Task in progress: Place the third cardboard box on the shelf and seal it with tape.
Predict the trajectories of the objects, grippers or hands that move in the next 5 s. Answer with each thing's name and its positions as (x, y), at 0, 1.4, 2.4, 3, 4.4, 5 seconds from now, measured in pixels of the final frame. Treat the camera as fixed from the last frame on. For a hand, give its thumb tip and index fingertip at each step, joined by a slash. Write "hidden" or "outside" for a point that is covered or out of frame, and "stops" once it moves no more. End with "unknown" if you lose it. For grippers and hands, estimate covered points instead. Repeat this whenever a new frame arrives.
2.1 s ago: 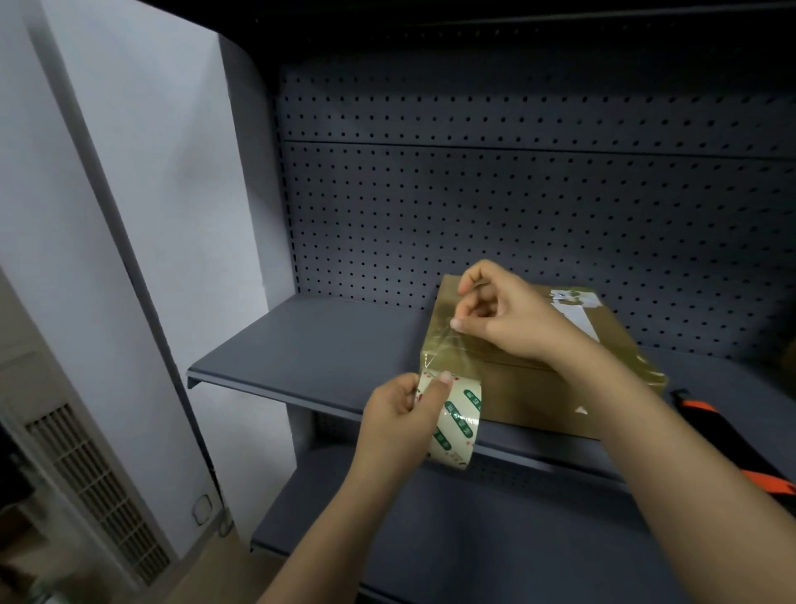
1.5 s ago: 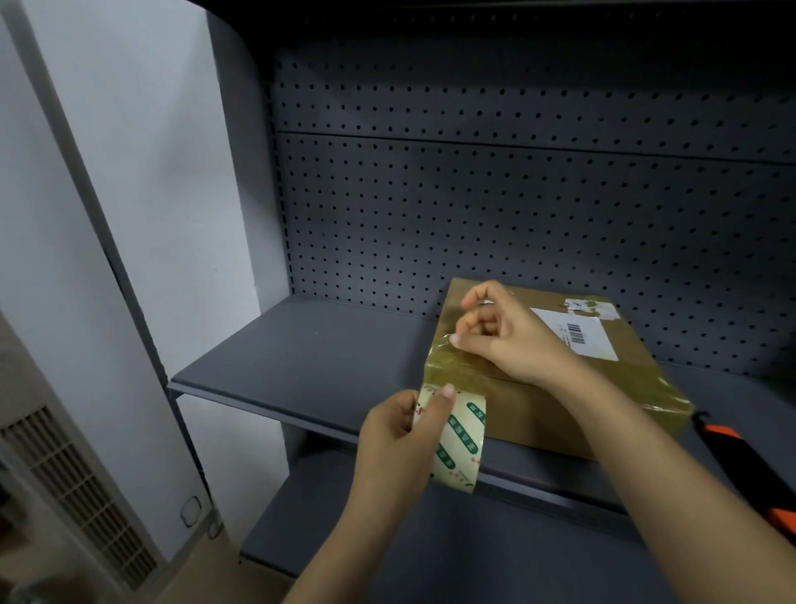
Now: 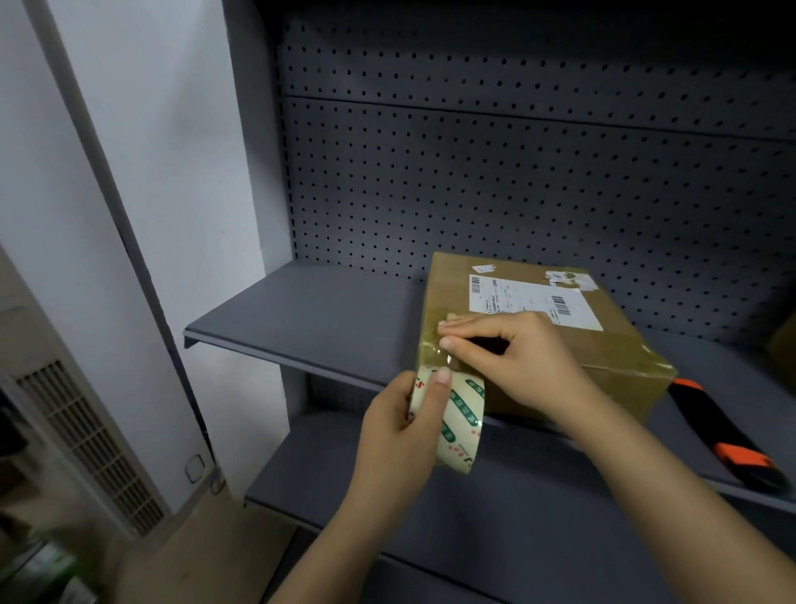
clear tape roll with green print: (453, 418) (450, 436) (500, 467) (504, 466) (497, 461) (506, 457)
black and orange utility knife: (721, 432) (721, 432) (721, 432) (681, 389) (531, 398) (607, 399)
left hand: (447, 370)/(455, 398) (437, 386)/(451, 417) (484, 409)/(487, 461) (491, 416)/(495, 454) (461, 407)/(466, 409) (467, 406)/(478, 405)
right hand: (445, 346)/(436, 331) (438, 369)/(440, 337) (639, 399)/(641, 397) (726, 433)/(753, 415) (578, 431)/(552, 402) (653, 433)/(645, 404)

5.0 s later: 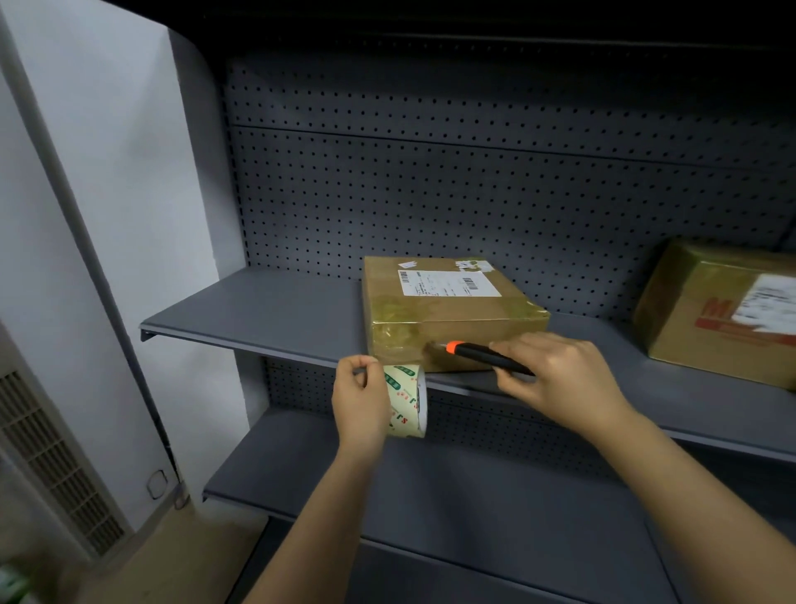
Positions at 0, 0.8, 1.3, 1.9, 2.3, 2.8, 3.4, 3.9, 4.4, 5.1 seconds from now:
clear tape roll with green print: (402, 400) (395, 412) (373, 422) (348, 406) (305, 380) (284, 343) (334, 332) (336, 330) stops
black and orange utility knife: (488, 356) (443, 293) stops
flat cardboard box with white label: (448, 310) (448, 310) (448, 310) (448, 310) (448, 310) (448, 310) (448, 310) (448, 310) (448, 310) (431, 308)
left hand: (372, 362)/(379, 361) (370, 362)/(373, 374) (350, 374)/(351, 388) (339, 357)/(335, 368) (304, 333)/(305, 334) (305, 297)/(278, 332) (360, 293)/(335, 310) (369, 299)/(330, 305) (372, 296)/(339, 307) (359, 292)/(348, 317)
right hand: (502, 368)/(495, 347) (385, 327)/(379, 320) (376, 341)/(387, 322) (356, 363)/(357, 353) (327, 343)/(333, 354) (330, 294)/(332, 312) (384, 282)/(391, 304) (397, 291)/(404, 312) (393, 304)/(409, 305) (368, 311)/(376, 297)

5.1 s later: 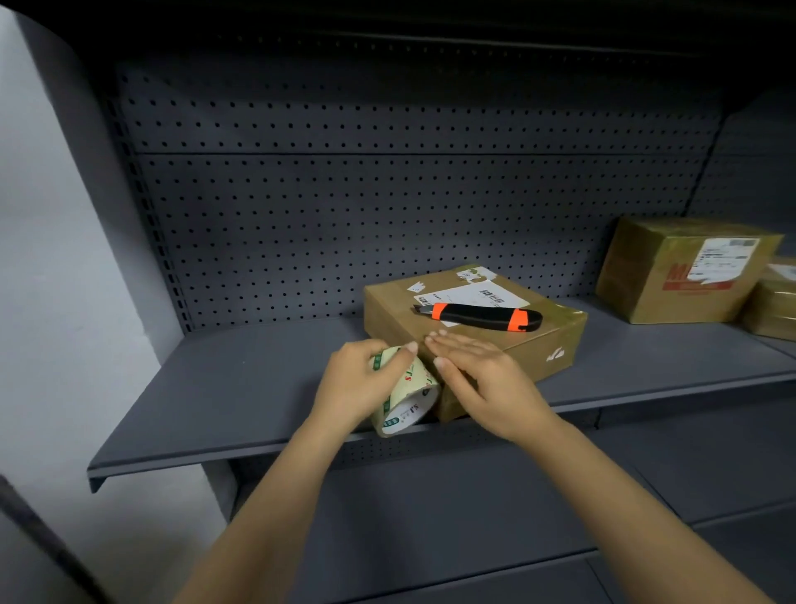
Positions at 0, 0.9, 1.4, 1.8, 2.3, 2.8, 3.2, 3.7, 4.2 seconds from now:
clear tape roll with green print: (403, 392) (558, 418) (579, 439) (595, 432) (602, 429) (602, 429) (602, 426) stops
black and orange utility knife: (480, 316) (480, 316) (480, 316) (480, 316) (502, 312) (524, 293) (558, 360) (535, 365) (574, 355)
flat cardboard box with white label: (473, 334) (496, 329) (468, 328) (420, 328) stops
left hand: (416, 342)/(401, 372) (563, 376)/(553, 411) (571, 388)/(547, 395) (584, 381)/(568, 383) (577, 375)/(570, 382) (575, 378)/(569, 382) (577, 376)/(571, 381) (573, 381)/(569, 382) (574, 382)/(569, 381)
right hand: (439, 361)/(425, 340) (571, 372)/(547, 349) (576, 366)/(562, 350) (573, 375)/(565, 351) (562, 309)/(544, 297) (595, 304)/(571, 286) (644, 382)/(639, 367) (631, 384)/(610, 359) (679, 377)/(680, 364)

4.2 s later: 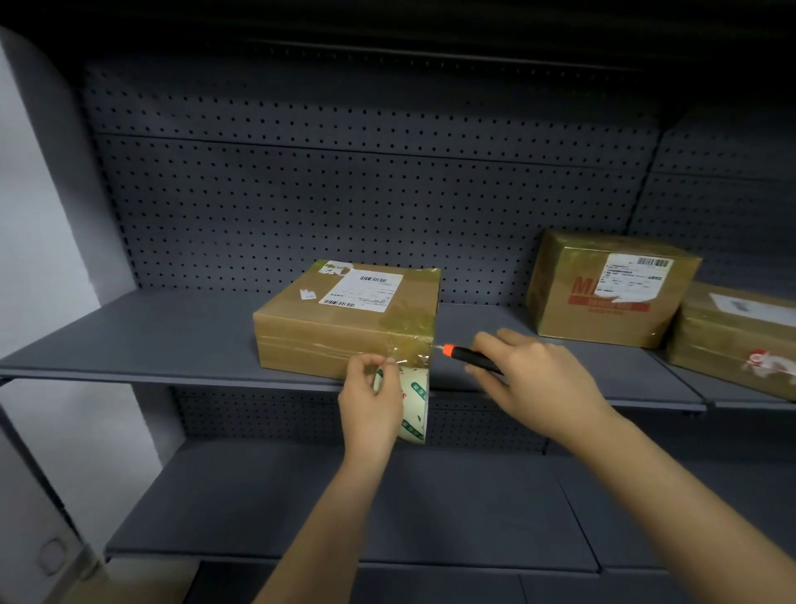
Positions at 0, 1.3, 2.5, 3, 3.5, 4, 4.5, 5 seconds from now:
clear tape roll with green print: (408, 402) (375, 435) (185, 434) (168, 445) (190, 423) (252, 432) (226, 384) (241, 376)
black and orange utility knife: (475, 359) (328, 308) stops
left hand: (389, 361)/(388, 360) (359, 389)/(361, 392) (195, 383)/(192, 383) (171, 414)/(186, 388) (203, 401)/(184, 411) (244, 409)/(234, 431) (258, 379)/(232, 382) (265, 370)/(239, 375)
right hand: (467, 364)/(477, 354) (377, 360)/(380, 322) (204, 396)/(211, 374) (229, 399)/(224, 408) (237, 399)/(229, 406) (288, 380)/(290, 390) (319, 363)/(315, 368) (318, 353)/(315, 358)

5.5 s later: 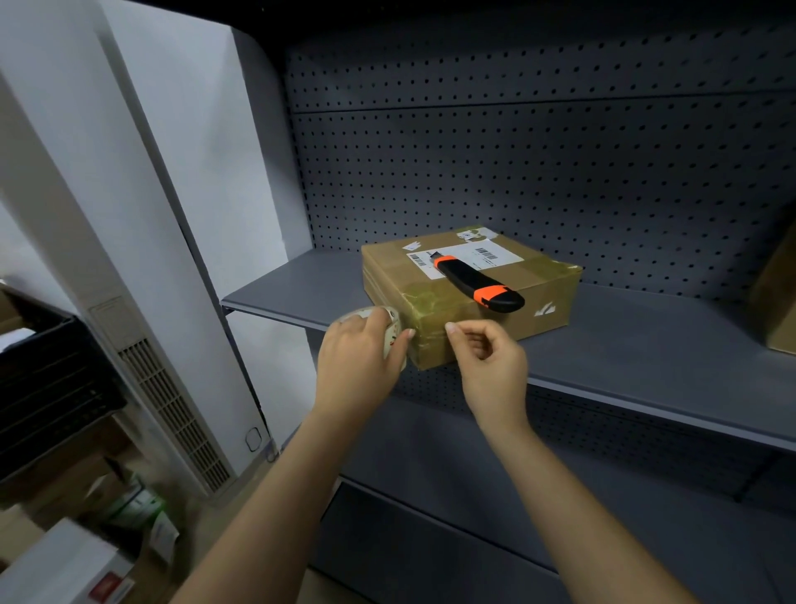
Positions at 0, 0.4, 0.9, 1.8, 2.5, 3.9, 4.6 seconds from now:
clear tape roll with green print: (382, 331) (379, 328) (370, 324) (356, 324) (353, 308) (417, 317) (410, 316)
black and orange utility knife: (476, 283) (476, 283) (476, 283) (476, 283) (476, 283) (476, 283) (510, 270)
flat cardboard box with white label: (468, 290) (468, 290) (468, 290) (454, 291) (440, 287) (462, 291) (452, 287)
left hand: (406, 332)/(382, 333) (400, 330)/(378, 329) (395, 328)/(374, 331) (373, 328)/(355, 324) (372, 318)/(359, 309) (454, 328)/(428, 320) (451, 319)/(437, 326)
right hand: (451, 326)/(451, 329) (438, 322)/(455, 339) (431, 331)/(418, 307) (392, 318)/(403, 309) (399, 316)/(411, 315) (489, 326)/(501, 329) (512, 278)/(526, 263)

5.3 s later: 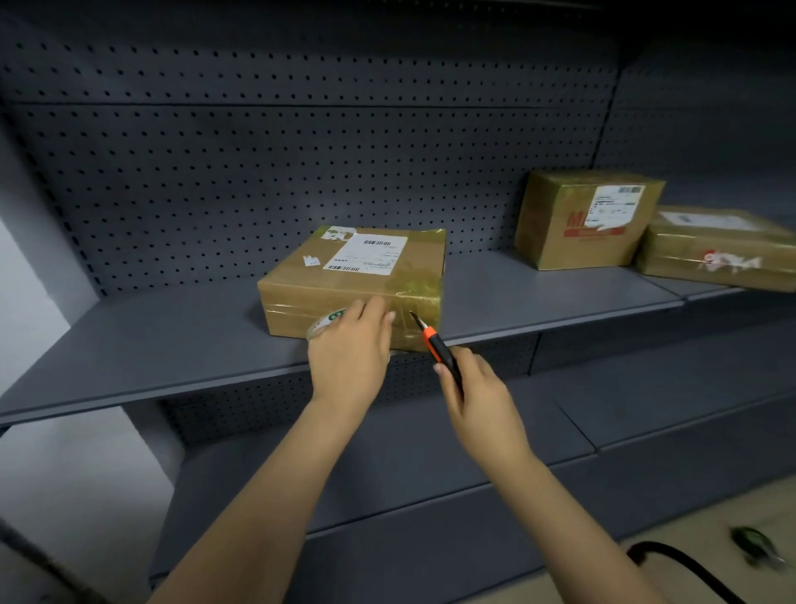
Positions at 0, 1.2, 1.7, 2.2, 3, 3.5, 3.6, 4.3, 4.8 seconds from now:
clear tape roll with green print: (333, 325) (320, 327) (297, 336) (332, 355) (310, 354) (334, 359) (356, 363) (533, 282) (520, 269)
black and orange utility knife: (442, 352) (402, 265) stops
flat cardboard box with white label: (359, 284) (359, 284) (361, 288) (344, 285) stops
left hand: (383, 312)/(372, 322) (368, 311)/(359, 324) (344, 317)/(335, 326) (331, 314)/(319, 330) (311, 312)/(306, 324) (348, 331)/(337, 324) (376, 338)/(362, 300) (557, 294)/(541, 286) (526, 283)/(512, 280)
right hand: (441, 366)/(445, 364) (409, 308)/(403, 287) (411, 308)/(405, 289) (397, 327)/(396, 285) (337, 311)/(335, 309) (364, 313)/(364, 319) (392, 317)/(393, 322) (569, 281)/(556, 272) (516, 279)/(516, 276)

